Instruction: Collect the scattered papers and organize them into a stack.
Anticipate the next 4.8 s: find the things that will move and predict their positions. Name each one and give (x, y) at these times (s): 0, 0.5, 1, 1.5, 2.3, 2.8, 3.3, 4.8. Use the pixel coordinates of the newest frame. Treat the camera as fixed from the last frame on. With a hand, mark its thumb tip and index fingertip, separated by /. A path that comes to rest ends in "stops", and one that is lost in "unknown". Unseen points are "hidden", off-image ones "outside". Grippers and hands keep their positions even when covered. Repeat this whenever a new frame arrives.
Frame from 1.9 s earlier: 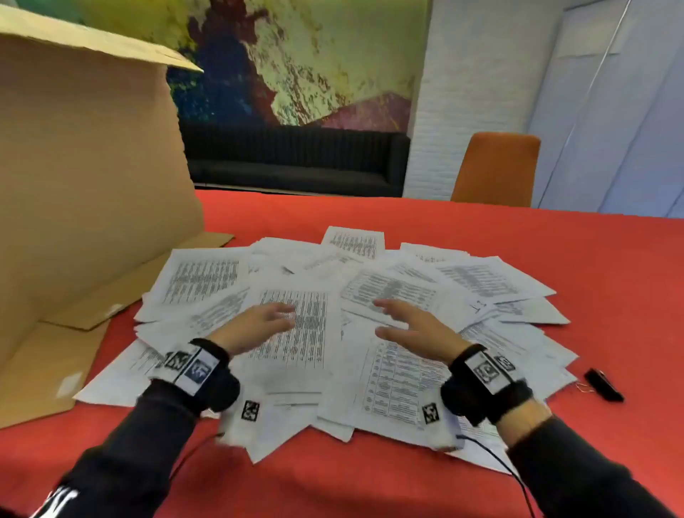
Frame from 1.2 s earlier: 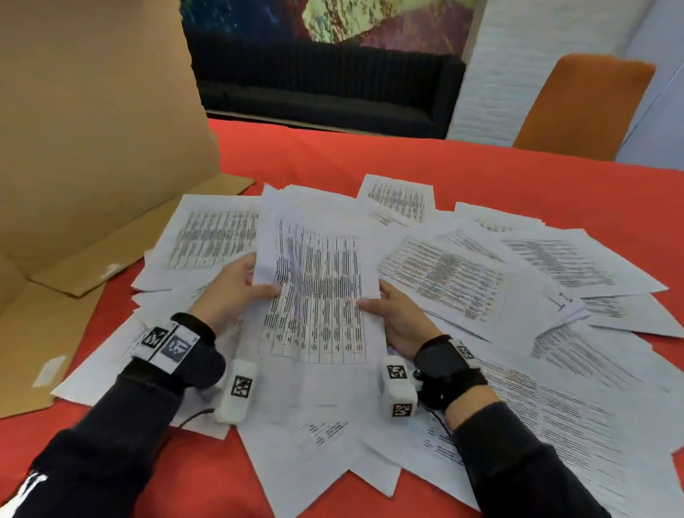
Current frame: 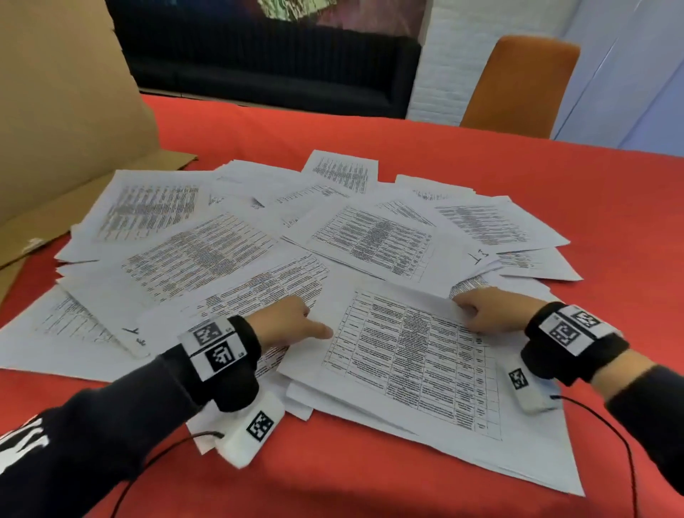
stack of printed papers: (411, 358) (386, 289) (342, 193) (393, 247) (387, 249) (363, 260) (361, 253) (299, 239)
printed table sheet: (262, 294) (262, 294) (262, 294) (286, 320) (334, 207) (360, 248) hidden hidden
printed sheet marked IT: (198, 254) (198, 254) (198, 254) (198, 254) (198, 254) (198, 254) (198, 254) (303, 230)
left hand: (339, 333)/(314, 336) (335, 208)/(342, 174) (269, 194)/(282, 175) (273, 300)/(239, 278) (323, 208)/(305, 189) (328, 239)/(312, 223) (320, 217)/(314, 210) (268, 208)/(247, 194)
right hand: (470, 322)/(466, 322) (429, 266)/(430, 264) (380, 217)/(382, 192) (407, 272)/(404, 270) (398, 272)/(391, 263) (391, 268)/(382, 256) (392, 256)/(391, 251) (328, 248)/(324, 248)

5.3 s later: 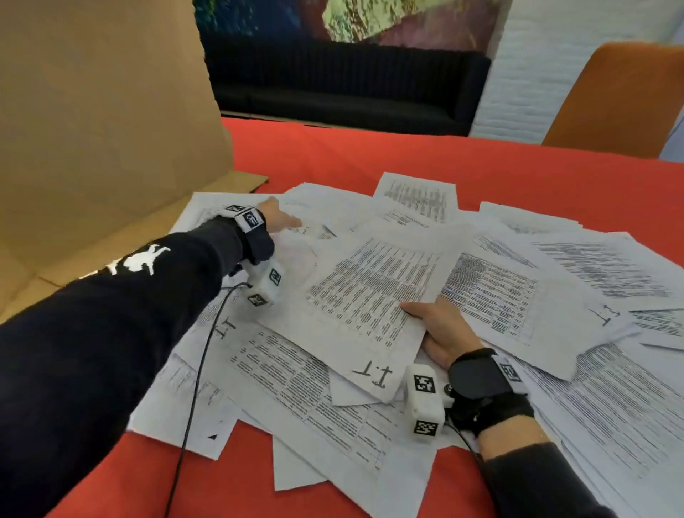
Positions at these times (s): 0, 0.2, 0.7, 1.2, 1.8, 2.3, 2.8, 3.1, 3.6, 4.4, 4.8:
stack of printed papers: (369, 288) (366, 292) (369, 292) (370, 293) (393, 273) (412, 259) (361, 302) (338, 316) (348, 316) (353, 341) (347, 325)
printed table sheet: (212, 211) (235, 237) (242, 142) (375, 283) hidden hidden hidden hidden hidden hidden hidden
printed sheet marked IT: (310, 395) (310, 395) (310, 395) (310, 395) (302, 399) (203, 353) (345, 280) (336, 305) hidden hidden hidden
printed sheet with black corner mark: (187, 390) (187, 390) (187, 390) (187, 390) (187, 390) hidden hidden hidden (195, 344) (338, 288) hidden
printed table sheet: hidden hidden hidden hidden hidden hidden hidden hidden hidden (194, 280) (221, 299)
left hand: (303, 223)/(275, 210) (227, 246)/(211, 237) (201, 116)/(192, 112) (329, 269)/(313, 256) (264, 301)/(223, 290) (218, 177)/(211, 162) (336, 158)/(335, 113) (321, 217)/(310, 193) (188, 318)/(142, 288) (290, 277)/(274, 253) (195, 263)/(135, 247)
right hand: (399, 305)/(397, 287) (401, 301)/(396, 291) (405, 304)/(411, 281) (433, 265)/(415, 273) (415, 304)/(409, 295) (426, 302)/(416, 296) (413, 309)/(399, 305) (408, 279)/(386, 289) (401, 319)/(395, 306) (404, 288)/(390, 298) (393, 329)/(386, 320)

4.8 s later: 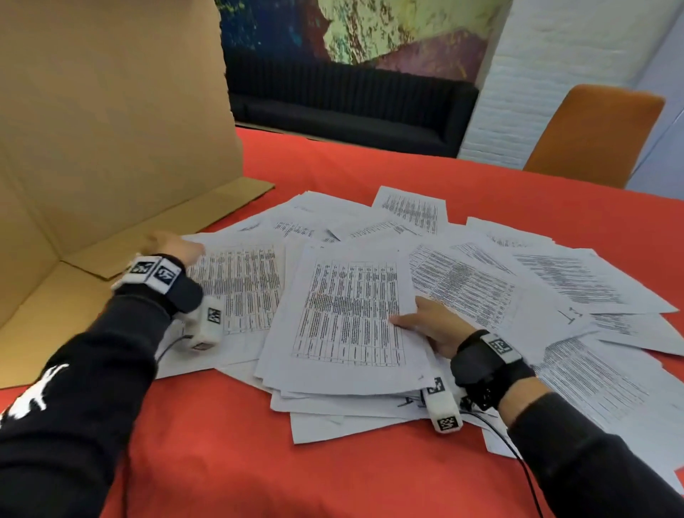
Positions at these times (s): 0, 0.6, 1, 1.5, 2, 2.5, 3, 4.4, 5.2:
stack of printed papers: (351, 315) (350, 317) (351, 337) (351, 305) (421, 153) (418, 177) (409, 211) (334, 278) (309, 287)
printed table sheet: (237, 288) (250, 190) (339, 265) hidden hidden hidden hidden hidden hidden
printed table sheet: hidden hidden hidden hidden hidden hidden hidden (444, 357) (350, 305)
left hand: (214, 256)/(159, 238) (214, 165)/(225, 163) (296, 247)/(300, 252) (322, 279)/(285, 267) (338, 114)/(341, 98) (371, 115)/(358, 101) (338, 129)/(317, 116) (292, 282)/(299, 270) (290, 289)/(304, 265)
right hand: (391, 320)/(385, 311) (394, 318)/(389, 302) (394, 314)/(387, 303) (386, 317)/(387, 290) (480, 157)/(477, 137) (463, 135)/(463, 122) (477, 150)/(476, 153) (456, 344)/(459, 306) (326, 272)/(328, 283)

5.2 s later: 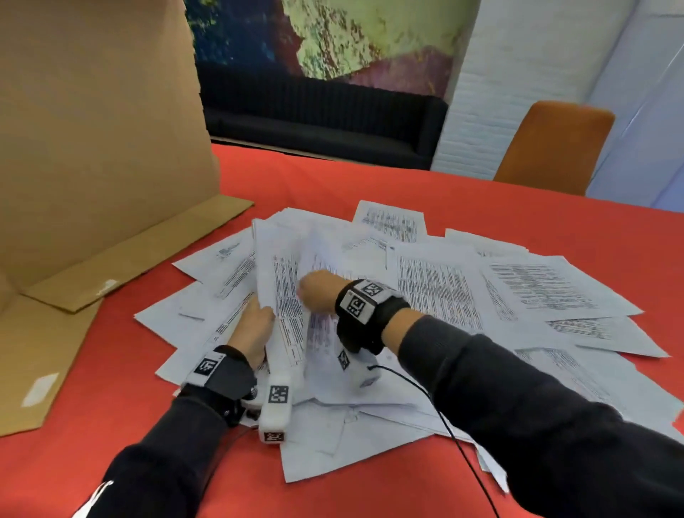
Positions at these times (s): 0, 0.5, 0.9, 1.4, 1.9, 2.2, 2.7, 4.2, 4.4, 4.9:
stack of printed papers: (294, 310) (304, 294) (305, 297) (305, 301) (330, 314) (327, 315) (325, 313) (346, 328) (338, 330) (387, 368)
printed table sheet: (337, 326) (320, 326) (319, 320) (319, 326) hidden hidden hidden hidden hidden hidden
printed table sheet: hidden hidden hidden hidden hidden (424, 310) (326, 305) hidden hidden hidden
printed sheet marked IT: (438, 294) (438, 294) (438, 294) (438, 294) (438, 294) (438, 294) (438, 294) (406, 330) (401, 327) (405, 369)
left hand: (274, 313)/(288, 287) (273, 302)/(286, 296) (270, 312)/(285, 300) (269, 300)/(290, 310) (294, 315)/(278, 293) (277, 325)/(281, 286) (276, 285)/(266, 277) (333, 334)/(337, 319) (321, 325)/(324, 323) (303, 303)/(314, 314)
right hand: (311, 293)/(313, 304) (282, 300)/(284, 301) (280, 302)/(284, 304) (266, 297)/(284, 307) (415, 369)/(409, 321) (429, 280)/(425, 289) (300, 358)/(296, 365) (413, 284)/(426, 296) (433, 337)/(474, 350) (455, 358)/(444, 344)

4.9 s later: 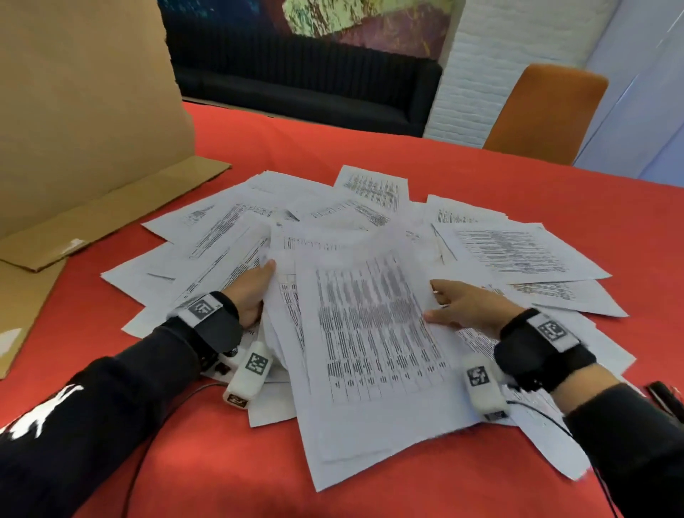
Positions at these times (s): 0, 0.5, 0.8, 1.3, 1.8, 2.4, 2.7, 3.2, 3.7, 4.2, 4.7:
stack of printed papers: (358, 326) (349, 333) (349, 330) (332, 301) (346, 281) (345, 286) (347, 289) (362, 290) (344, 292) (347, 288) (341, 308)
printed table sheet: (230, 272) (230, 272) (230, 272) (230, 272) (248, 285) (251, 258) (211, 130) (311, 275) (325, 328) (331, 306) (331, 322)
left hand: (276, 262)/(288, 274) (305, 294)/(307, 278) (283, 250)/(302, 265) (297, 289)/(287, 257) (253, 252)/(219, 236) (227, 266)/(219, 254) (148, 101)/(138, 87) (257, 284)/(257, 285) (272, 320)/(272, 315) (255, 269)/(256, 261) (308, 287)/(301, 289)
right hand: (424, 315)/(414, 303) (398, 326)/(402, 307) (388, 301)/(387, 296) (347, 283)/(371, 262) (377, 276)/(378, 272) (377, 283)/(379, 276) (383, 287)/(381, 280) (388, 285)/(383, 279) (389, 270)/(387, 270) (396, 277)/(391, 274) (398, 264)/(395, 274)

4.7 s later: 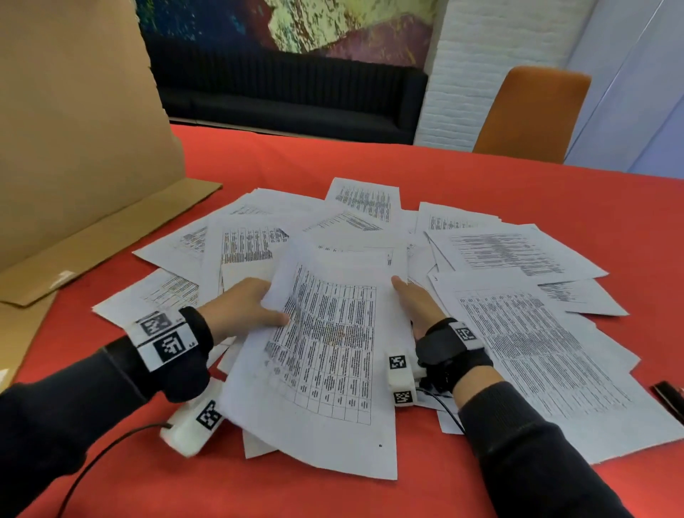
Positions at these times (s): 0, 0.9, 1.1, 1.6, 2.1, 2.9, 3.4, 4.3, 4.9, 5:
stack of printed papers: (337, 326) (342, 297) (343, 296) (344, 295) (343, 295) (344, 301) (340, 296) (340, 291) (336, 309) (334, 309)
printed table sheet: hidden hidden hidden (240, 228) (179, 276) (335, 157) (343, 286) hidden hidden hidden
printed sheet marked IT: hidden hidden hidden hidden hidden hidden hidden (230, 89) (329, 298) (331, 299)
left hand: (300, 308)/(294, 310) (261, 257)/(244, 264) (235, 263)/(203, 267) (198, 235)/(174, 247) (186, 299)/(171, 297) (295, 200)/(282, 194) (314, 318)/(291, 312) (123, 70)/(136, 69) (295, 264)/(274, 265) (294, 284)/(273, 282)
right hand: (392, 276)/(390, 286) (378, 300)/(374, 294) (380, 298)/(376, 294) (385, 293)/(382, 291) (385, 293)/(383, 292) (386, 296)/(382, 295) (373, 279)/(375, 283) (377, 298)/(376, 293) (404, 277)/(386, 291) (395, 286)/(394, 302)

